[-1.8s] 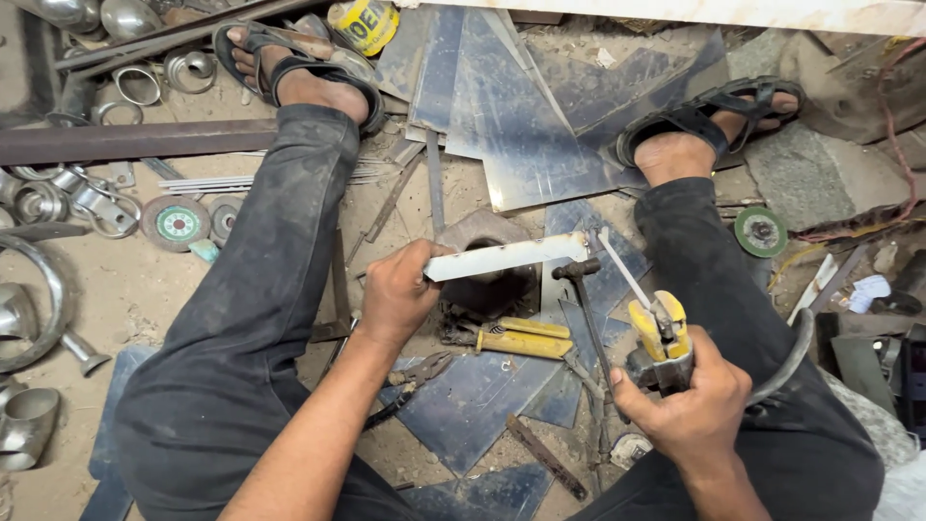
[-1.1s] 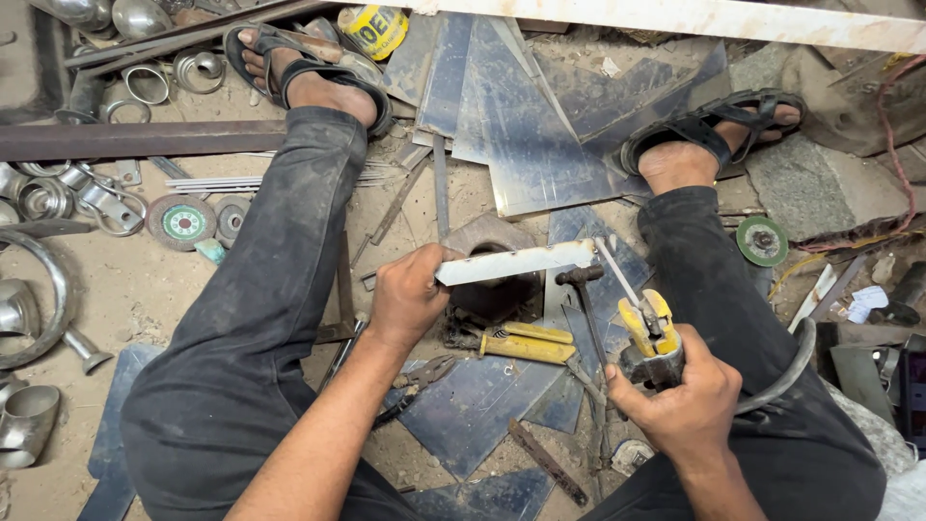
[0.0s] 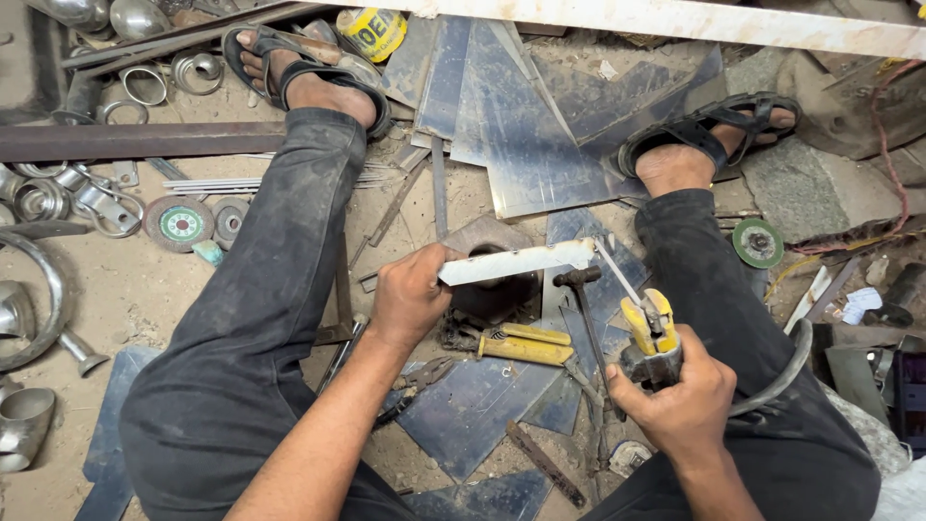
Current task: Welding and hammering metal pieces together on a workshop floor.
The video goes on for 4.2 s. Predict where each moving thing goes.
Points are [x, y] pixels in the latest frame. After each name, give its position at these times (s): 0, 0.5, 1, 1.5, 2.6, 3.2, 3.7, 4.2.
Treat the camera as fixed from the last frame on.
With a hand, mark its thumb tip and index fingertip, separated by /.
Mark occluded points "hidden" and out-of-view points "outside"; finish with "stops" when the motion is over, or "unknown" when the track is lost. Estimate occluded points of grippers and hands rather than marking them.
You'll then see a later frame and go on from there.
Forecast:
right hand: [611, 364]/[646, 335] [617, 362]/[655, 338] [612, 364]/[653, 333] [614, 363]/[651, 338] [620, 368]/[652, 339] [618, 369]/[657, 336] [614, 366]/[650, 341] [629, 374]/[661, 347]

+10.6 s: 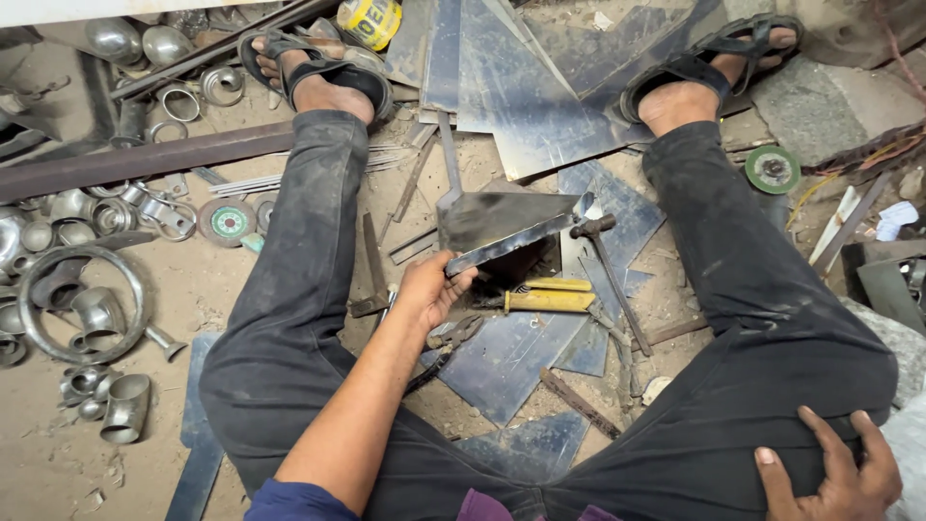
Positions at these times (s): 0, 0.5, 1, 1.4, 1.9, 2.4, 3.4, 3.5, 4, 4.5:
shiny welded triangular sheet-metal piece: [503, 232] [494, 229] [495, 238] [498, 241] [496, 232] [485, 177] [502, 191] stops
ball-peen hammer: [609, 274] [609, 274] [609, 274] [609, 274] [609, 274] [609, 274] [617, 236] [623, 217] [614, 188] [578, 185]
left hand: [449, 253]/[460, 258] [463, 260]/[468, 261] [474, 275]/[475, 274] [467, 268]/[464, 271] [471, 258]/[471, 256] [466, 244]/[446, 219] [474, 248]/[458, 225] [474, 249]/[459, 229] [473, 248]/[459, 226] [478, 251]/[464, 234]

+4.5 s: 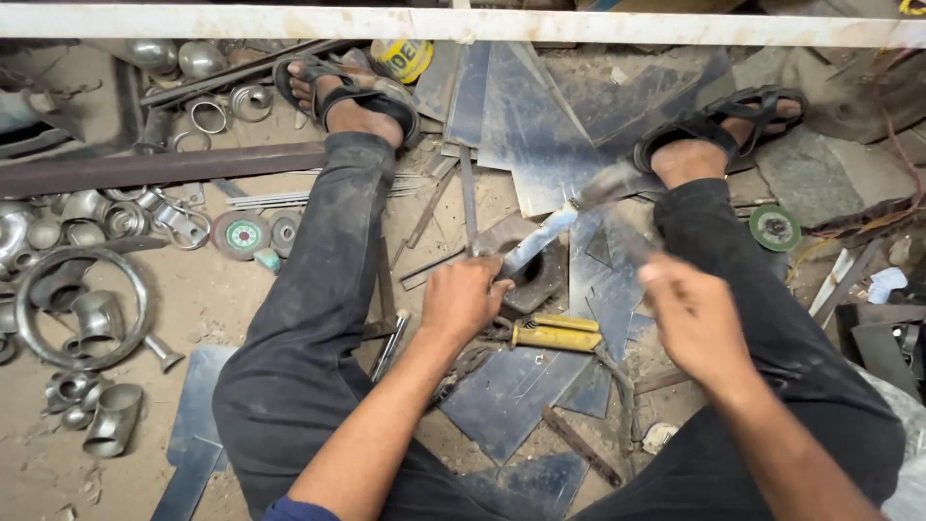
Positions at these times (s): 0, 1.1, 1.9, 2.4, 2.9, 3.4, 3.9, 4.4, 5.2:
shiny welded triangular sheet-metal piece: [543, 236] [546, 235] [540, 239] [549, 234] [544, 236] [552, 237] [550, 238] [487, 236] [532, 246]
ball-peen hammer: [628, 233] [638, 221] [621, 231] [650, 204] [663, 211] [669, 199] [660, 226] [635, 309] [627, 320]
left hand: [514, 286]/[499, 268] [521, 288]/[500, 276] [518, 287]/[500, 273] [522, 291]/[500, 282] [519, 289]/[497, 279] [519, 293]/[499, 281] [515, 290]/[494, 280] [443, 264]/[450, 265] [489, 297]/[500, 294]
right hand: [668, 260]/[658, 243] [658, 258]/[642, 243] [658, 257]/[638, 248] [660, 253]/[644, 247] [665, 261]/[651, 244] [666, 251]/[649, 237] [667, 267]/[654, 272] [622, 329]/[630, 321] [551, 334]/[560, 310]

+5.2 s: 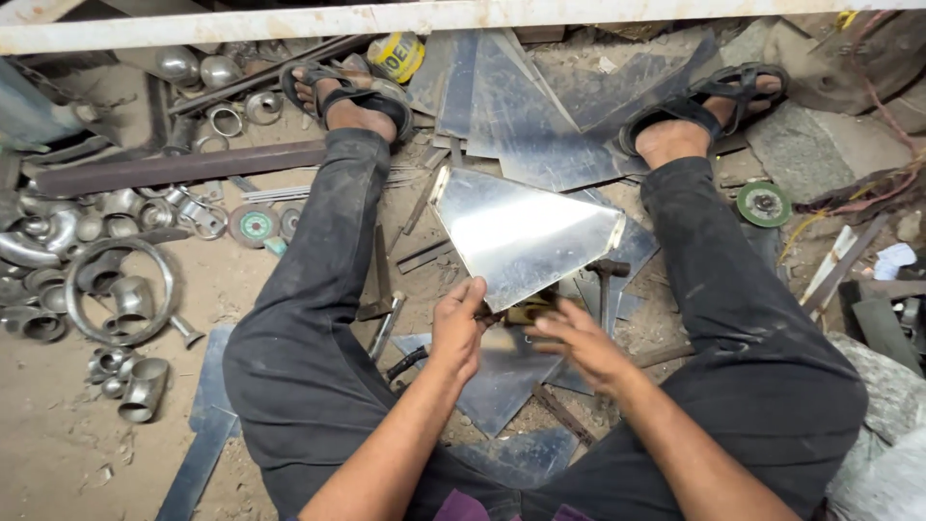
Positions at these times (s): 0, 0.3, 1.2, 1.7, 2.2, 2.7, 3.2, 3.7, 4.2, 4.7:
shiny welded triangular sheet-metal piece: [521, 232] [541, 254] [541, 262] [542, 258] [540, 264] [540, 267] [527, 275] [535, 270] [544, 266] [549, 264]
left hand: [479, 279]/[491, 278] [500, 289]/[514, 293] [518, 300]/[520, 310] [519, 300]/[522, 302] [510, 298]/[522, 297] [520, 302]/[529, 302] [468, 257]/[468, 280] [471, 265]/[470, 272] [470, 271]/[474, 278] [461, 271]/[468, 277]
right hand: [542, 318]/[556, 298] [550, 297]/[542, 297] [558, 297]/[552, 300] [559, 299]/[555, 304] [569, 299]/[560, 301] [579, 301]/[561, 300] [571, 310]/[551, 306] stops

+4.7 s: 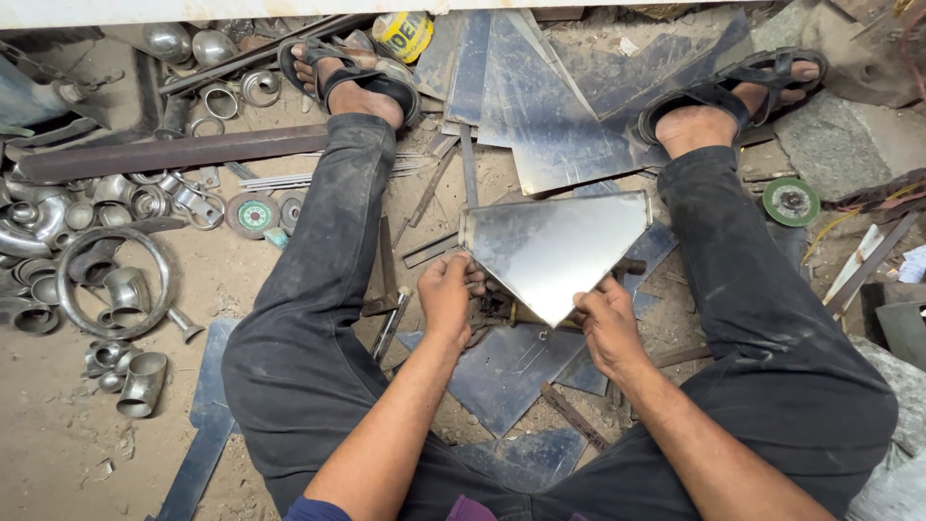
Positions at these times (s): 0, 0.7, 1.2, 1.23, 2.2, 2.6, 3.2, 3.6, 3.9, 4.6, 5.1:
shiny welded triangular sheet-metal piece: [554, 249] [565, 255] [551, 276] [550, 277] [516, 276] [527, 271] [528, 273] [528, 265] [537, 264] [545, 265] [551, 274]
left hand: [462, 256]/[469, 262] [548, 320]/[557, 270] [529, 296]/[530, 277] [527, 296]/[527, 276] [513, 290]/[501, 265] [503, 278]/[491, 261] [472, 257]/[476, 260] [465, 255]/[474, 256] [467, 254]/[480, 252] [467, 255]/[486, 250] [474, 261]/[494, 254]
right hand: [578, 297]/[573, 274] [605, 282]/[591, 276] [607, 271]/[575, 284] [608, 271]/[573, 286] [544, 315]/[554, 263] [558, 305]/[566, 263] [567, 301]/[564, 282] [600, 279]/[604, 263] [588, 277]/[587, 262] [599, 287]/[592, 287] [601, 297]/[596, 293]

